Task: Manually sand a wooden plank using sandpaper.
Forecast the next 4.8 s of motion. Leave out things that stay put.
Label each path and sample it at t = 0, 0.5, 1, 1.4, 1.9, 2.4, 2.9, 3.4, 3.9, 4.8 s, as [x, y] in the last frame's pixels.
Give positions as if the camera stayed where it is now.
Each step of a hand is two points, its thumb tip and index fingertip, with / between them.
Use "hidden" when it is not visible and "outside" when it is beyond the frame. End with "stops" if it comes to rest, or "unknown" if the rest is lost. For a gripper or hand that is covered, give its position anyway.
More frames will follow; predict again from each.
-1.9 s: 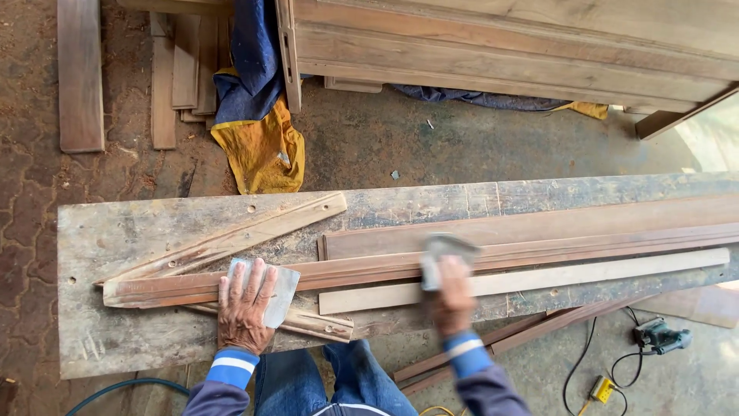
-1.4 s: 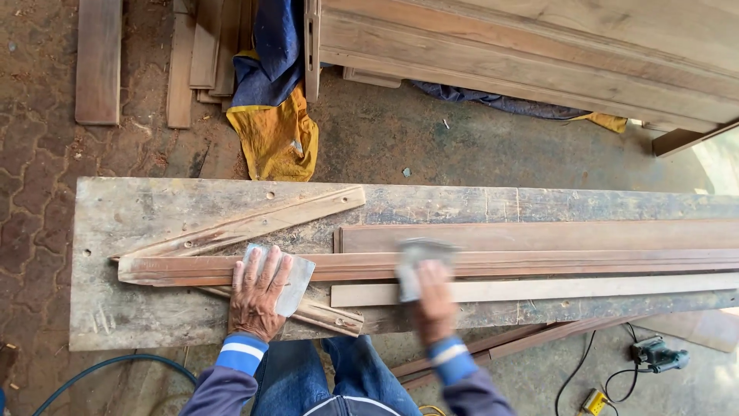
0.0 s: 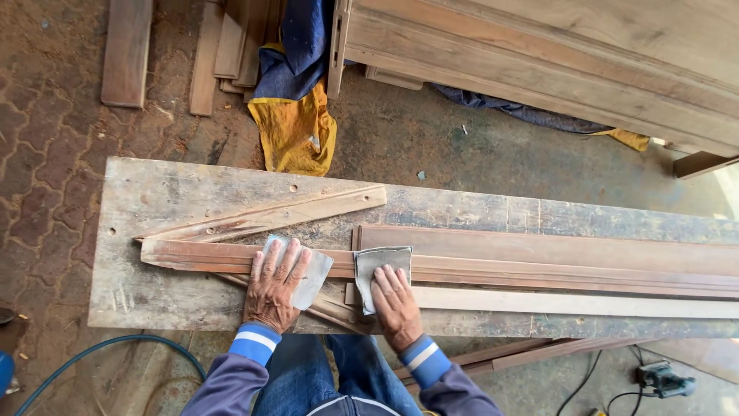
long reddish moulded wooden plank: [450, 270] [452, 267] [483, 260] [506, 259] [602, 262] [587, 267] [586, 270] [552, 271] [555, 267] [546, 264]
pale folded sandpaper: [301, 270] [301, 268] [296, 266] [307, 267] [394, 275] [390, 271] [385, 254] [298, 238] [296, 238] [287, 270]
worn grey sandpaper: [382, 273] [371, 269] [385, 266] [449, 267] [522, 267] [491, 266] [433, 263] [361, 265] [388, 269] [418, 262]
left hand: [307, 283]/[305, 248] [306, 284]/[306, 247] [305, 280]/[303, 246] [314, 282]/[320, 245] [377, 272]/[411, 259] [376, 267]/[409, 257] [370, 263]/[398, 234] [282, 239]/[307, 214] [282, 242]/[305, 217] [273, 266]/[300, 250]
right hand: [396, 296]/[386, 278] [392, 290]/[381, 271] [400, 290]/[396, 268] [449, 281]/[458, 263] [506, 281]/[516, 271] [496, 279]/[507, 268] [442, 279]/[449, 267] [366, 277]/[376, 264] [393, 282]/[401, 271] [426, 278]/[433, 264]

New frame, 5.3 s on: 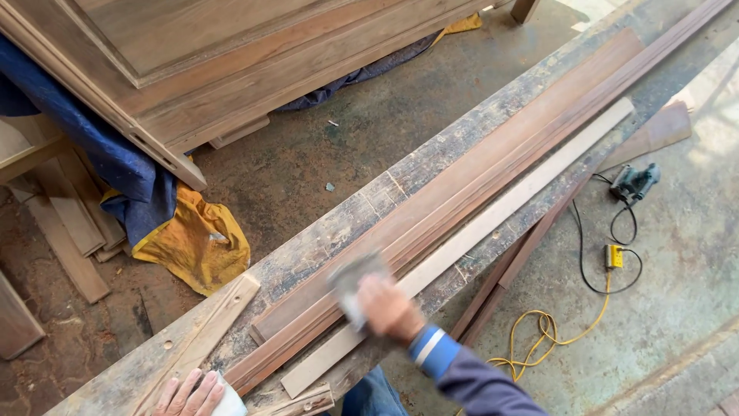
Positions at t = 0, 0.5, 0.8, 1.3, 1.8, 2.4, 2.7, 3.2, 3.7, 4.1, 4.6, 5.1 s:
long reddish moulded wooden plank: [453, 210] [461, 207] [455, 209] [434, 228] [385, 277] [405, 265] [411, 257] [462, 229] [459, 245] [455, 251] [448, 257] [455, 253]
pale folded sandpaper: [226, 398] [225, 403] [223, 404] [233, 396] [154, 380] [228, 403] [234, 401] [244, 394] [241, 390] [242, 386] stops
worn grey sandpaper: [358, 287] [367, 263] [403, 255] [332, 306] [259, 368] [322, 326] [287, 345] [366, 291] [409, 285] [350, 329] [376, 319] [401, 288]
left hand: [213, 403]/[217, 384] [210, 411]/[221, 379] [216, 413]/[223, 377] [216, 401]/[233, 364] [150, 396]/[132, 369] [218, 410]/[225, 374] [221, 411]/[230, 374] [233, 399]/[250, 371] [246, 398]/[243, 367] [243, 396]/[237, 364] stops
right hand: [371, 288]/[372, 277] [378, 277]/[370, 264] [397, 273]/[400, 261] [346, 313]/[344, 298] [276, 374]/[272, 361] [325, 338]/[328, 329] [292, 359]/[294, 346] [361, 313]/[362, 298] [400, 309]/[396, 287] [362, 342]/[354, 325] [375, 332]/[376, 317] [386, 303]/[394, 298]

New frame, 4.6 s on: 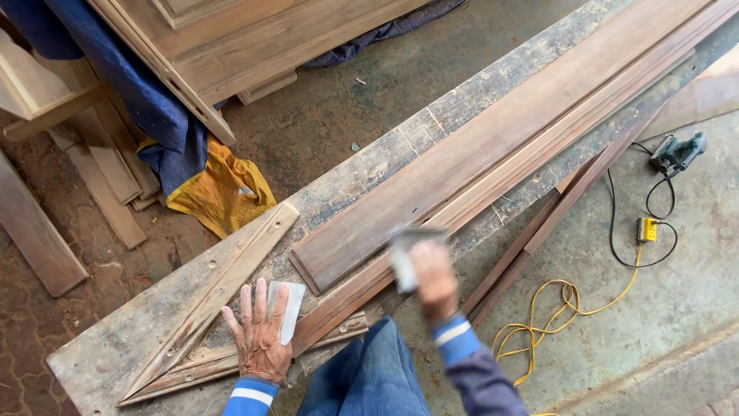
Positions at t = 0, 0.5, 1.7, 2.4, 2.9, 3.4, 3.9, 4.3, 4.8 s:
long reddish moulded wooden plank: [497, 185] [501, 178] [510, 171] [504, 188] stops
pale folded sandpaper: [288, 310] [286, 308] [300, 307] [312, 281] [325, 295] [331, 285] [329, 287] [324, 281] [321, 288]
worn grey sandpaper: [416, 253] [441, 224] [369, 278] [398, 250] [398, 252] [397, 250] [397, 245] [518, 277] [408, 304]
left hand: [286, 318]/[281, 286] [284, 321]/[281, 284] [288, 319]/[290, 285] [317, 291]/[318, 271] [352, 314]/[364, 287] [379, 293]/[374, 268] [364, 295]/[373, 283] [356, 289]/[364, 278] [356, 296]/[363, 283]
right hand: [414, 265]/[416, 250] [426, 239]/[434, 235] [391, 286]/[377, 270] [393, 290]/[388, 263] [409, 298]/[385, 262] [405, 292]/[386, 256] [412, 261]/[398, 249] [538, 279]/[536, 274] [426, 299]/[422, 288]

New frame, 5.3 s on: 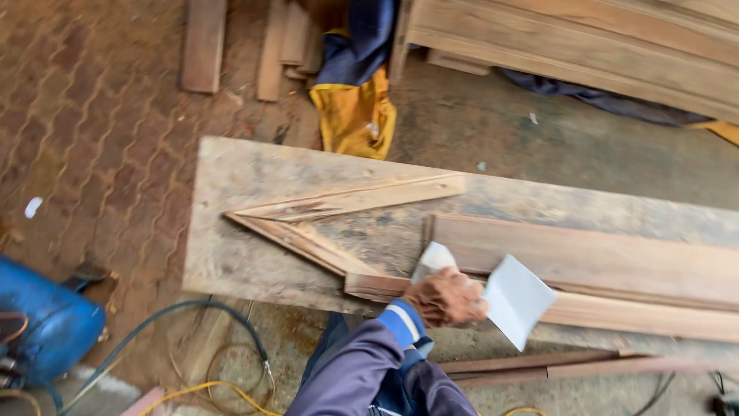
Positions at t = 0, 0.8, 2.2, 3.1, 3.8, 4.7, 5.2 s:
pale folded sandpaper: [434, 263] [444, 268] [453, 277] [437, 290] [438, 291] [446, 277] [444, 294]
blue-backed sandpaper sheet: [516, 300] [520, 295] [484, 254] [475, 265] [475, 260] [500, 265] [487, 277]
left hand: [471, 306]/[481, 300] [467, 302]/[486, 298] [479, 287]/[475, 274] [452, 279]/[453, 273] [452, 282]/[457, 273] [440, 269]/[449, 253] [466, 278]/[467, 274]
right hand: [366, 338]/[364, 331] [513, 327]/[520, 306] [487, 292]/[479, 267] [498, 260]/[505, 233] [485, 283]/[486, 258] [494, 278]/[507, 243] [494, 294]/[499, 248]

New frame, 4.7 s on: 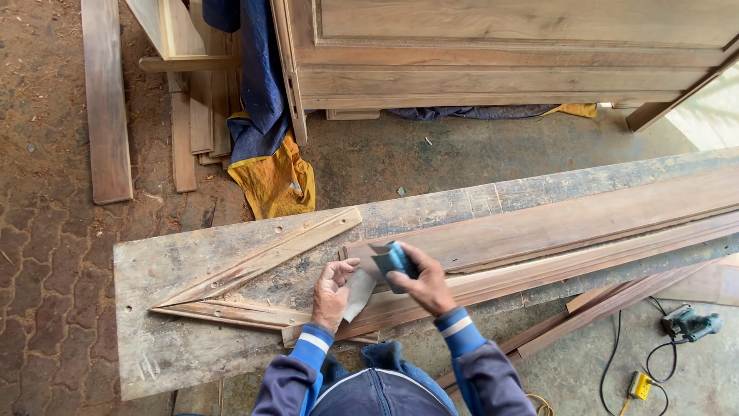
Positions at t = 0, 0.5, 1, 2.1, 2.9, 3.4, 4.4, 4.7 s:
pale folded sandpaper: [358, 292] [362, 308] stops
blue-backed sandpaper sheet: [393, 265] [387, 279] [381, 271] [382, 279] [383, 278] [386, 279] [382, 276] [386, 281]
left hand: [353, 287]/[353, 270] [375, 287]/[376, 283] [374, 288]/[376, 279] [375, 291]/[375, 281] [373, 286]/[373, 278] [377, 291]/[377, 283] [374, 288]/[374, 280] [374, 286]/[375, 279]
right hand: [390, 277]/[394, 245] [387, 291]/[387, 251] [379, 291]/[385, 249] [390, 282]/[387, 256] [389, 289]/[389, 252] [396, 284]/[387, 266] [392, 286]/[387, 261] [389, 297]/[386, 265]

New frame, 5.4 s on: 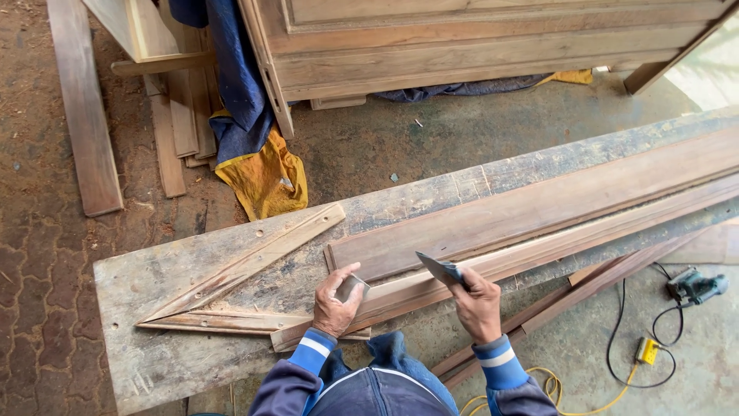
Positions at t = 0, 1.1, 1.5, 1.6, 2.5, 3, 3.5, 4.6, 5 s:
long reddish moulded wooden plank: [522, 254] [522, 254] [522, 254] [522, 254] [549, 237] [532, 227] [518, 222] stops
pale folded sandpaper: [351, 289] [354, 289] [352, 286] [351, 283] [371, 284] [333, 261] [340, 258] [337, 255] [336, 251]
blue-backed sandpaper sheet: [442, 272] [379, 308] [414, 288] [476, 271] [435, 282] [395, 269] [398, 263] stops
left hand: [362, 287]/[358, 266] [373, 295]/[371, 290] [372, 294]/[362, 263] [364, 290]/[350, 252] [370, 317]/[384, 286] [329, 292]/[348, 267] [382, 275]/[385, 259] [389, 254]/[383, 253] [389, 251]/[383, 250]
right hand: [443, 277]/[441, 269] [390, 304]/[393, 301] [429, 291]/[427, 289] [475, 282]/[475, 274] [432, 306]/[431, 282] [395, 298]/[391, 275] [399, 293]/[387, 273] [402, 299]/[394, 285] [400, 294]/[395, 280]

